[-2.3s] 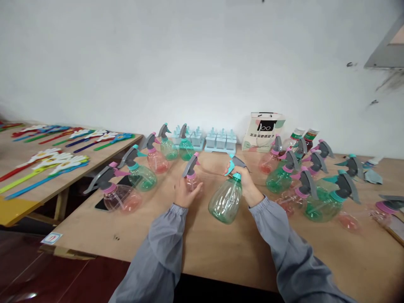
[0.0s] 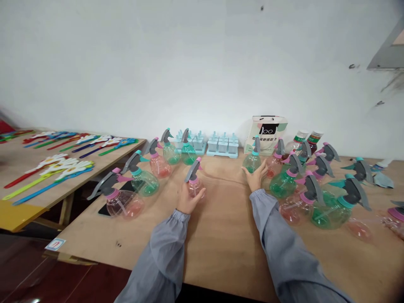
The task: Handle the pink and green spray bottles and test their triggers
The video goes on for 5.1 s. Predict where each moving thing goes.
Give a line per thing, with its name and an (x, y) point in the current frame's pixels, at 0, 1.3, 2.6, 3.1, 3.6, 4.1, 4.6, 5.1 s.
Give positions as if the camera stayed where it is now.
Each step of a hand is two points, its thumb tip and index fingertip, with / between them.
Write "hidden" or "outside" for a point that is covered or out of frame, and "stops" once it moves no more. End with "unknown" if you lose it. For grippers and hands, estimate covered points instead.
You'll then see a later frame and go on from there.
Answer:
pink spray bottle: hidden (220, 188) (222, 196) (220, 195) (219, 195) (247, 184) (260, 177) (258, 179)
green spray bottle: (188, 151) (190, 153) (193, 190) (193, 190) (192, 191) (193, 192) (193, 191) (206, 196)
right hand: (244, 164)/(263, 159) (213, 175)/(210, 172) (222, 161)/(221, 167) (220, 164)/(218, 169) (219, 165)/(218, 171) (242, 162)/(243, 162) (254, 168)/(272, 158) (204, 188)/(212, 167)

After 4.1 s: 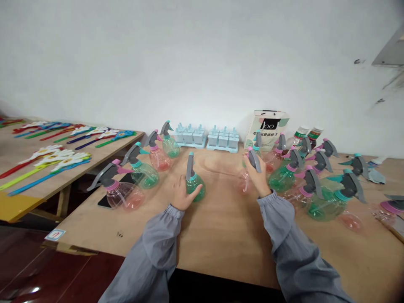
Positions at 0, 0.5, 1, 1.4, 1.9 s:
pink spray bottle: (249, 178) (261, 171) stops
green spray bottle: (194, 184) (194, 184) (207, 188) (207, 189) (215, 194)
left hand: (200, 184)/(191, 171) (200, 184)/(191, 173) (209, 192)/(202, 178) (214, 195)/(202, 182) unknown
right hand: (244, 156)/(244, 156) (255, 162)/(272, 153) (206, 180)/(213, 161) (195, 183)/(195, 167) (211, 175)/(203, 165)

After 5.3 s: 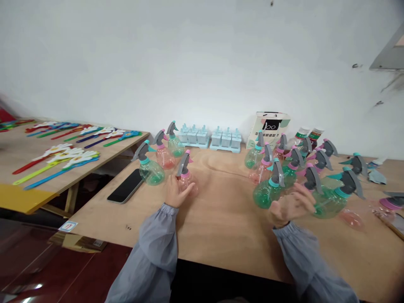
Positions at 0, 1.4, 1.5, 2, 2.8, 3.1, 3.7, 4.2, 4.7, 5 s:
pink spray bottle: (187, 179) (213, 191) (209, 189) (209, 191) (207, 190) (207, 189) (227, 170) (231, 155) (233, 153) (232, 151)
green spray bottle: (150, 169) (172, 172) (179, 175) (180, 176) (179, 175) (180, 175) (180, 176) (180, 176) (181, 175) (194, 176)
left hand: (191, 182)/(181, 176) (179, 171)/(163, 165) (187, 174)/(173, 167) (186, 174)/(173, 167) (186, 174)/(174, 167) (186, 174)/(174, 167) (186, 175)/(174, 167) (186, 175)/(174, 167) (187, 175)/(176, 167) (196, 182)/(188, 168)
right hand: (263, 194)/(282, 185) (214, 169)/(207, 166) (216, 167)/(212, 166) (214, 168)/(210, 167) (216, 168)/(213, 166) (216, 169)/(213, 167) (223, 164)/(228, 153) (223, 160)/(240, 152) (222, 159)/(242, 151) (189, 178)/(201, 155)

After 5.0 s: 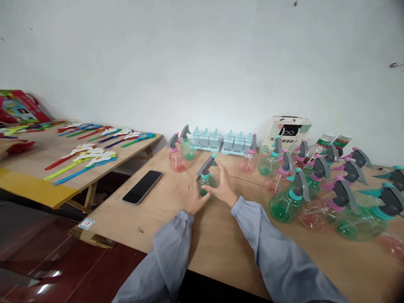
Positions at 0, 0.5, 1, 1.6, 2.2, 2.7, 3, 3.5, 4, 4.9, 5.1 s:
green spray bottle: (207, 182) (219, 192) (222, 199) (231, 204) (230, 203) (230, 204) (226, 203) (224, 199) (226, 189) (252, 174) (254, 173)
pink spray bottle: (177, 158) (177, 158) (178, 158) (191, 178) stops
left hand: (209, 188)/(201, 173) (206, 188)/(202, 174) (185, 158)/(176, 152) (197, 182)/(188, 171) (197, 183)/(189, 171) (198, 183)/(189, 171) (197, 183)/(189, 171) (198, 183)/(189, 171) (198, 183)/(189, 171) (198, 183)/(188, 171) (194, 182)/(188, 171)
right hand: (202, 184)/(215, 161) (213, 174)/(210, 164) (221, 171)/(214, 164) (233, 156)/(219, 163) (234, 155)/(221, 165) (232, 155)/(223, 165) (228, 157)/(222, 166) (228, 158)/(223, 164) (231, 158)/(231, 159) (244, 160)/(274, 148) (232, 168)/(256, 150)

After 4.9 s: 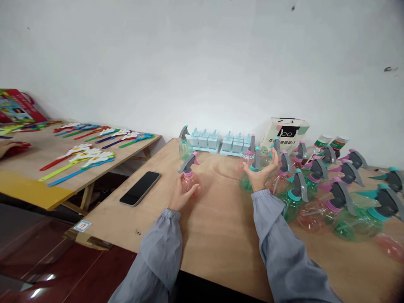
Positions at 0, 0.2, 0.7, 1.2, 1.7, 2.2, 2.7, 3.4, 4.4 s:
pink spray bottle: (190, 179) (192, 180) (214, 193) (220, 195) (218, 199) (220, 204) (221, 206) (221, 204) (245, 201)
green spray bottle: (185, 147) (185, 147) (185, 147) (185, 163) (186, 180) (184, 184) (184, 185) (185, 185) (186, 188)
right hand: (243, 162)/(273, 149) (231, 169)/(255, 152) (207, 181)/(211, 163) (212, 182)/(209, 174) (218, 173)/(216, 168) (228, 175)/(224, 172) (224, 176)/(221, 173) (225, 176)/(224, 174) (235, 183)/(240, 174)

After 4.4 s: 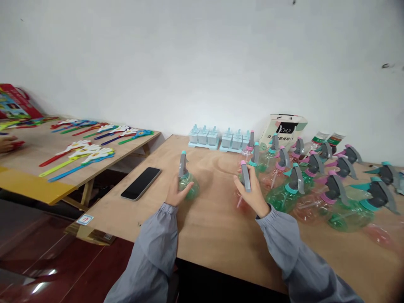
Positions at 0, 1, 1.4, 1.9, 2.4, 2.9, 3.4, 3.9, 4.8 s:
pink spray bottle: (244, 194) (251, 199) (252, 198) (251, 198) (251, 199) (251, 199) (251, 199) (250, 199) (244, 201)
green spray bottle: (187, 182) (189, 189) (208, 211) (204, 226) (205, 220) (206, 219) (200, 212) (180, 191) (188, 147)
left hand: (192, 181)/(187, 172) (194, 169)/(193, 164) (196, 178)/(199, 178) (198, 188)/(204, 183) (200, 185)/(206, 180) (201, 185)/(206, 181) (197, 182)/(203, 175) (185, 172)/(185, 166) (194, 152)/(183, 144)
right hand: (234, 177)/(239, 169) (243, 202)/(252, 188) (243, 202)/(252, 188) (243, 201)/(252, 187) (243, 201)/(252, 188) (244, 201)/(252, 188) (243, 201)/(252, 187) (243, 201)/(252, 187) (236, 211)/(244, 189)

